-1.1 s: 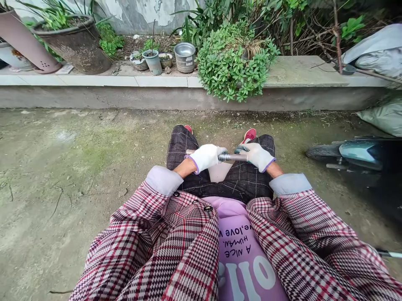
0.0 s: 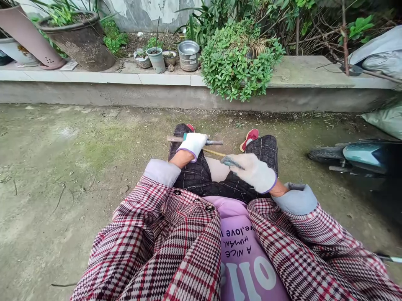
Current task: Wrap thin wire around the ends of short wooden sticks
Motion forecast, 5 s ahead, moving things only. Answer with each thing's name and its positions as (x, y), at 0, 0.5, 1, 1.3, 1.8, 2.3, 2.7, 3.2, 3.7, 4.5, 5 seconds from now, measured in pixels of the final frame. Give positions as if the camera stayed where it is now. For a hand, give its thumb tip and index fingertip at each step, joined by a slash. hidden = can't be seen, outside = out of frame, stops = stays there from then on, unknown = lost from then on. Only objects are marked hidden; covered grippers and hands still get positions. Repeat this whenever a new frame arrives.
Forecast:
short wooden stick with wire coil: (195, 140) (219, 155) (202, 139) (201, 148) (217, 149) (206, 156) (218, 154) (204, 150) (219, 153) (210, 156) (216, 146)
thin wire: (215, 148) (227, 157) (217, 152) (219, 150) (223, 148) (224, 151) (225, 154) (225, 153) (225, 153) (224, 149) (222, 147)
left hand: (201, 142)/(202, 143) (219, 158)/(222, 158) (207, 141)/(207, 139) (205, 151)/(207, 152) (221, 154)/(222, 153) (211, 161)/(213, 160) (222, 161)/(222, 160) (209, 152)/(211, 151) (224, 159)/(224, 159) (213, 158)/(214, 160) (222, 153)/(221, 152)
right hand: (228, 164)/(222, 162) (246, 145)/(244, 150) (223, 167)/(220, 168) (227, 163)/(223, 164) (234, 155)/(231, 159) unknown

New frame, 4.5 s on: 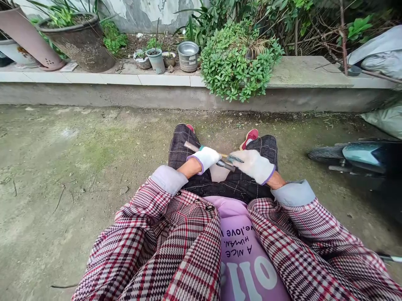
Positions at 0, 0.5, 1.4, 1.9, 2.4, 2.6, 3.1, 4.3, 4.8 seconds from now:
short wooden stick with wire coil: (210, 156) (215, 146) (218, 161) (208, 140) (207, 154) (215, 160) (207, 138) (209, 139) (212, 159)
thin wire: (223, 149) (222, 147) (227, 164) (220, 148) stops
left hand: (212, 158)/(213, 160) (222, 153)/(221, 152) (220, 163)/(221, 163) (217, 145)/(217, 144) (210, 158)/(212, 159) (216, 161)/(218, 163) (216, 141)/(217, 139) (216, 144)/(216, 141) (215, 160)/(216, 162)
right hand: (231, 160)/(228, 160) (232, 157)/(229, 160) (239, 152)/(236, 154) (223, 165)/(220, 164) (230, 161)/(228, 162) (237, 155)/(235, 156) (227, 162)/(224, 163) (224, 167)/(220, 167) (236, 156)/(231, 156)

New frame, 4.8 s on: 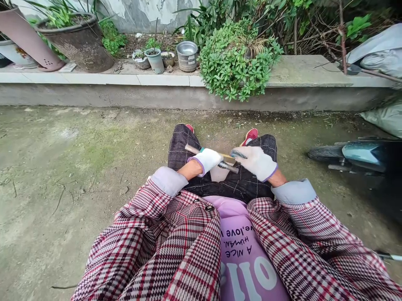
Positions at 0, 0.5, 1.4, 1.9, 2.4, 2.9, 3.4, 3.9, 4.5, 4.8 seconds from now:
short wooden stick with wire coil: (212, 159) (214, 146) (221, 157) (216, 152) (217, 149) (211, 141) (206, 141) (219, 159) (204, 147) (218, 165)
thin wire: (220, 149) (222, 148) (228, 157) (225, 152) (227, 146) (222, 144) (217, 147) (227, 158) (217, 149) (228, 166)
left hand: (215, 160)/(215, 162) (220, 152)/(219, 151) (226, 166)/(224, 165) (216, 152)/(217, 150) (230, 157)/(221, 160) (224, 147)/(221, 147) (213, 146)/(212, 143) (222, 160)/(218, 159) (206, 148)/(205, 149) (217, 166)/(216, 167)
right hand: (235, 156)/(231, 155) (228, 161)/(226, 162) (237, 154)/(234, 157) (225, 151)/(230, 157) (229, 148)/(232, 155) (229, 152)/(227, 155) (228, 157)/(226, 161) (234, 153)/(233, 156) (230, 160)/(226, 160) (239, 149)/(237, 151)

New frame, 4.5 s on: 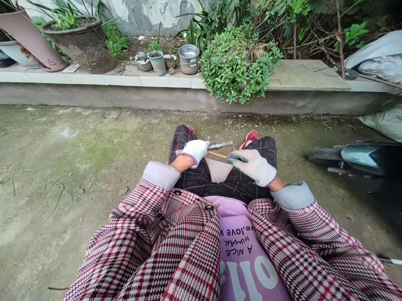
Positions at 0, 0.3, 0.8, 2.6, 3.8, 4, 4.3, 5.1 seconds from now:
short wooden stick with wire coil: (205, 148) (219, 166) (210, 141) (220, 164) (205, 120) (205, 116) (202, 113) (203, 111)
thin wire: (218, 150) (229, 167) (220, 150) (228, 165) (224, 135) (224, 131) (221, 123) (217, 125)
left hand: (206, 149)/(206, 150) (217, 167)/(217, 168) (216, 147)/(214, 148) (222, 164)/(220, 164) (219, 126)/(215, 128) (219, 122)/(214, 124) (215, 117)/(211, 122) (216, 117)/(212, 123)
right hand: (231, 161)/(226, 161) (240, 150)/(237, 152) (225, 168)/(221, 170) (237, 155)/(234, 157) (230, 134)/(233, 140) (226, 131)/(230, 134) (229, 116)/(225, 125) (219, 124)/(220, 132)

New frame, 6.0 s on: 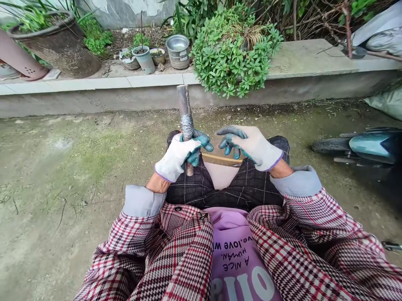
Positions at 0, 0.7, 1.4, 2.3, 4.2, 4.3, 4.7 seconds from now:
short wooden stick with wire coil: (187, 130) (189, 139) (198, 153) (212, 165) (215, 176) (216, 175) (200, 147)
thin wire: (214, 141) (223, 153) (214, 161) (220, 161) (227, 176) (227, 175) (216, 152)
left hand: (207, 141)/(203, 141) (211, 151)/(204, 152) (208, 160)/(207, 160) (220, 173)/(219, 171) (216, 178)/(215, 178) (217, 180)/(216, 180) (215, 152)/(214, 151)
right hand: (224, 139)/(219, 136) (238, 156)/(233, 155) (228, 173)/(227, 173) (229, 164)/(225, 165) (235, 161)/(232, 162) (236, 159)/(233, 161) (228, 166)/(225, 168)

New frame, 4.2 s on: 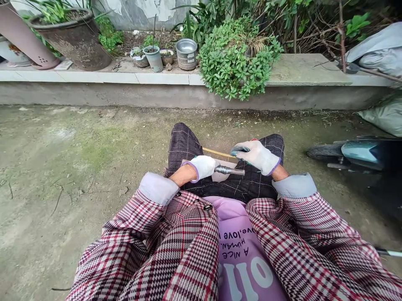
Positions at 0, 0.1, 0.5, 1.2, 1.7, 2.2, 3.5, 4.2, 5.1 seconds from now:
short wooden stick with wire coil: (214, 168) (215, 167) (202, 138) (219, 160) (203, 139) hidden (214, 152) (217, 157) (215, 155)
thin wire: (225, 167) (225, 166) (217, 144) (226, 157) (215, 148) (225, 166) (221, 150) (229, 159) (227, 158)
left hand: (215, 170)/(213, 170) (216, 172)/(215, 172) (215, 144)/(215, 144) (221, 169)/(224, 169) (209, 144)/(209, 145) unknown
right hand: (234, 153)/(231, 155) (234, 152)/(232, 154) (227, 158)/(224, 160) (234, 152)/(230, 154) (225, 162)/(222, 163) (232, 155)/(231, 158) (231, 154)/(228, 157) (238, 154)/(233, 155) (240, 148)/(238, 150)

